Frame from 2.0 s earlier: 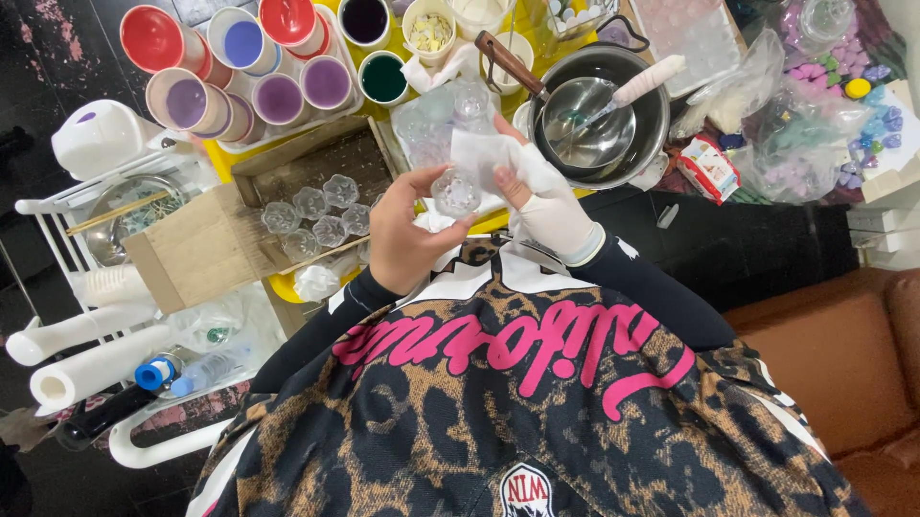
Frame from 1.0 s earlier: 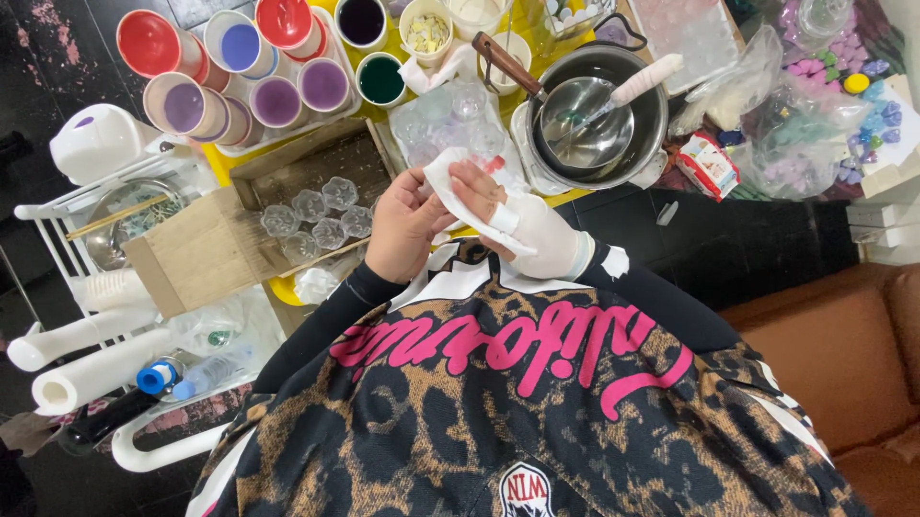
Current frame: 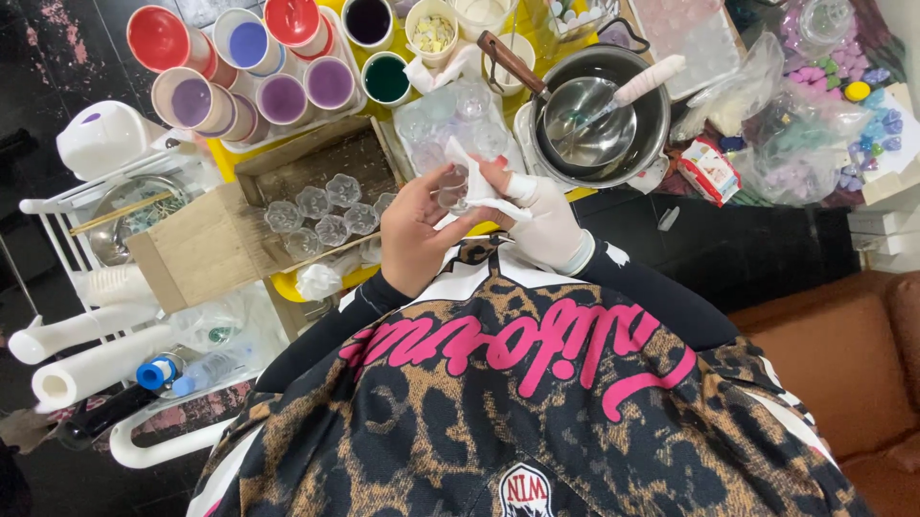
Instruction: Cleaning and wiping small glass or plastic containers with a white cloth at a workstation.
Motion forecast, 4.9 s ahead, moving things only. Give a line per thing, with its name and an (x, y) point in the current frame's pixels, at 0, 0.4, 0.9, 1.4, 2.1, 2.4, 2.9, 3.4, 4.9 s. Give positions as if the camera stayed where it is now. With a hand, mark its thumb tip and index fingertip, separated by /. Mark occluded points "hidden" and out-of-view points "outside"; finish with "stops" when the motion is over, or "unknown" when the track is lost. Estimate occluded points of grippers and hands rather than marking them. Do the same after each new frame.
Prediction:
white cloth: (482, 187) (472, 201) (466, 215) (483, 180) (500, 187) (501, 190) (521, 177) (500, 185) (470, 187)
small clear hexagonal container: (453, 188) (439, 196) (429, 191) (418, 185) (453, 194) (436, 178) (440, 186) (454, 195) (417, 177)
left hand: (475, 217)/(453, 166) (464, 215)/(445, 167) (465, 235)/(435, 169) (436, 213)/(408, 154) (470, 210)/(447, 163) (456, 195)/(427, 146) (409, 171)/(462, 172) (432, 188)/(460, 185) (393, 178)/(427, 173)
right hand: (491, 188)/(471, 162) (466, 222)/(456, 186) (471, 251)/(457, 232) (489, 189)/(480, 175) (484, 192)/(475, 172) (501, 186)/(488, 170) (532, 164)/(527, 119) (495, 199)/(481, 176) (488, 235)/(470, 148)

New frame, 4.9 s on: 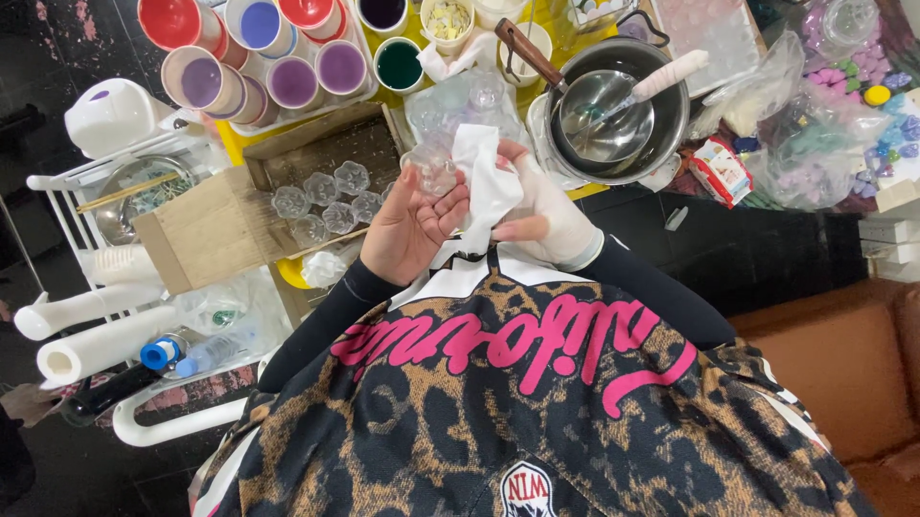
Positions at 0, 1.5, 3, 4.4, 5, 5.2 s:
white cloth: (484, 180) (548, 181) (609, 180) (542, 184) (443, 179) (451, 169)
small clear hexagonal container: (430, 168) (453, 197) (535, 189) (452, 178) (439, 208) (443, 209)
left hand: (405, 168)/(439, 165) (449, 211)/(452, 167) (557, 207)/(540, 176) (450, 186)/(445, 146) (472, 222)/(455, 170) (474, 229)/(456, 193)
right hand: (501, 229)/(486, 141) (557, 173)/(551, 132) (629, 170)/(609, 136) (568, 165)/(536, 144) (456, 206)/(433, 151) (456, 188)/(433, 157)

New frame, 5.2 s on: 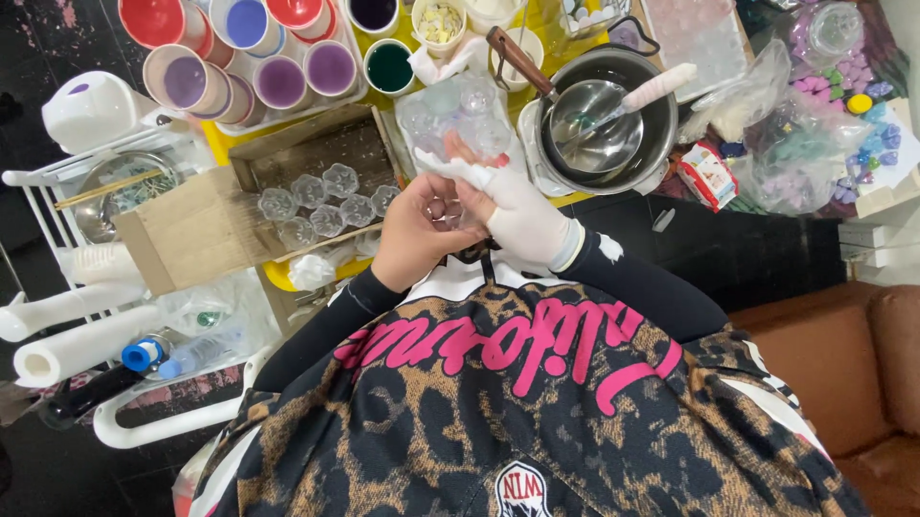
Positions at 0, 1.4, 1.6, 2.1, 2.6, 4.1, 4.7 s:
white cloth: (457, 169) (483, 195) (483, 213) (484, 210) (569, 162) (522, 191) (509, 181)
small clear hexagonal container: (447, 210) (470, 220) (462, 216) (442, 200) (449, 209) hidden hidden
small clear hexagonal container: (339, 180) (339, 180) (339, 180) (339, 180) (339, 180) (360, 178) (471, 190)
left hand: (479, 230)/(460, 194) (486, 240)/(476, 193) (470, 235)/(465, 196) (464, 219)/(435, 182) (454, 226)/(455, 187) (391, 186)/(357, 147) (475, 214)/(453, 168)
right hand: (462, 189)/(439, 158) (500, 219)/(462, 188) (492, 214)/(472, 214) (470, 205)/(470, 220) (595, 146)/(573, 133) (539, 173)/(519, 166) (522, 173)/(500, 147)

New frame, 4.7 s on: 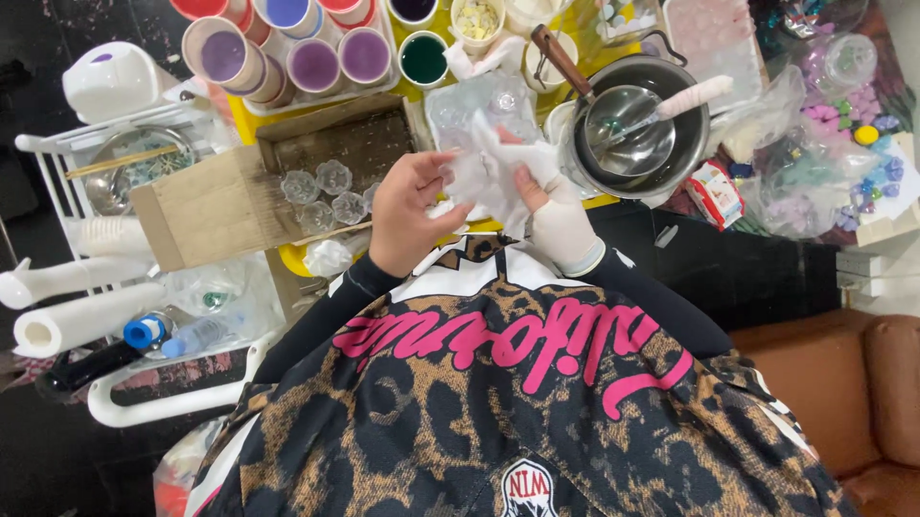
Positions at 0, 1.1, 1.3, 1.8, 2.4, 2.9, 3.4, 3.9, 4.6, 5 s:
white cloth: (503, 175) (506, 177) (505, 180) (507, 159) (480, 197) (463, 195) (478, 197) (491, 180) (499, 199) (518, 174)
small clear hexagonal container: (463, 175) (470, 203) (471, 201) (472, 189) (461, 196) (454, 213) (462, 207) (495, 203) (488, 201) (471, 191)
left hand: (467, 206)/(448, 158) (478, 215)/(476, 174) (489, 217)/(470, 165) (472, 205)/(452, 152) (456, 206)/(461, 176) (461, 216)/(463, 178) (459, 211)/(456, 180) (482, 225)/(472, 174) (475, 221)/(472, 177) (466, 216)/(459, 159)
right hand: (516, 167)/(497, 140) (487, 210)/(491, 158) (491, 189)/(489, 158) (518, 169)/(498, 146) (477, 222)/(481, 183) (473, 226)/(461, 183) (469, 232)/(477, 191) (499, 223)/(476, 162) (495, 215)/(478, 171) (524, 169)/(517, 152)

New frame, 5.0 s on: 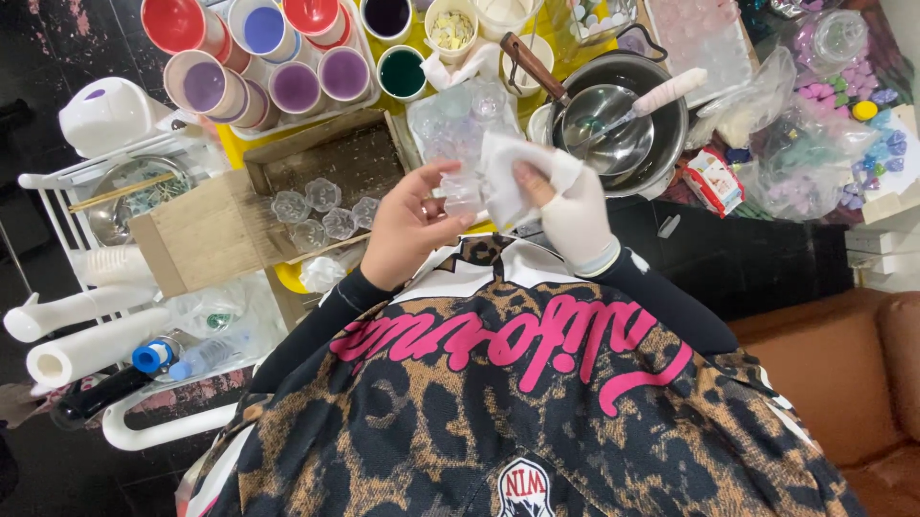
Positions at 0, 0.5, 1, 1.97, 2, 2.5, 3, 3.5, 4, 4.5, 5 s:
white cloth: (515, 175) (499, 189) (482, 170) (511, 188) (510, 182) (470, 208) (497, 179) (482, 197) (505, 201) (495, 208) (505, 203)
small clear hexagonal container: (460, 192) (458, 193) (463, 198) (455, 200) (457, 202) (465, 208) (475, 215) (464, 217) (455, 209) (453, 209) (462, 204)
left hand: (465, 220)/(455, 165) (476, 224)/(462, 169) (479, 220)/(465, 183) (464, 225)/(447, 186) (467, 227)/(450, 184) (475, 229)/(467, 174) (484, 245)/(465, 200) (469, 224)/(466, 186) (463, 227)/(447, 183) (427, 209)/(469, 183) (462, 227)/(474, 177)
right hand: (520, 170)/(512, 153) (502, 163)/(485, 138) (498, 203)/(453, 163) (523, 172)/(500, 156) (527, 164)/(501, 148) (465, 226)/(454, 180) (509, 171)/(494, 162) (496, 203)/(474, 192) (504, 189)/(494, 182) (508, 210)/(502, 199) (496, 204)/(494, 191)

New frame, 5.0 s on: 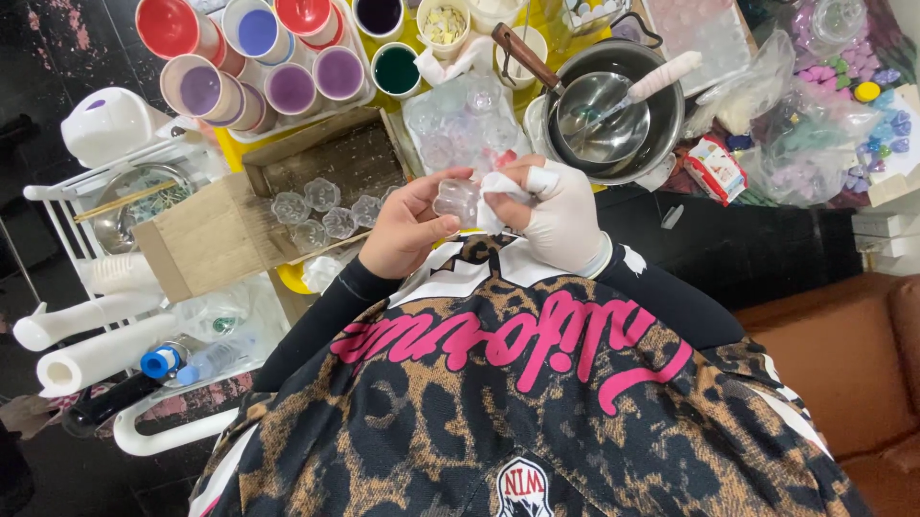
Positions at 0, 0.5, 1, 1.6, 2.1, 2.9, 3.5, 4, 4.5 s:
white cloth: (500, 198) (500, 196) (504, 205) (520, 177) (492, 213) (506, 212) (511, 217) (510, 231) (511, 201)
small clear hexagonal container: (457, 201) (454, 205) (451, 207) (440, 207) (452, 209) (461, 213) stops
left hand: (457, 224)/(469, 173) (465, 237)/(442, 182) (469, 237)/(437, 186) (455, 244)/(424, 188) (468, 239)/(440, 190) (471, 238)/(444, 198) (472, 243)/(443, 190) (474, 246)/(450, 194) (475, 239)/(452, 189)
right hand: (491, 200)/(489, 187) (494, 202)/(491, 186) (486, 216)/(490, 201) (553, 168)/(563, 151) (474, 232)/(491, 215) (497, 236)/(512, 219) (508, 230)/(532, 213) (503, 249)/(522, 232) (502, 213)/(518, 198)

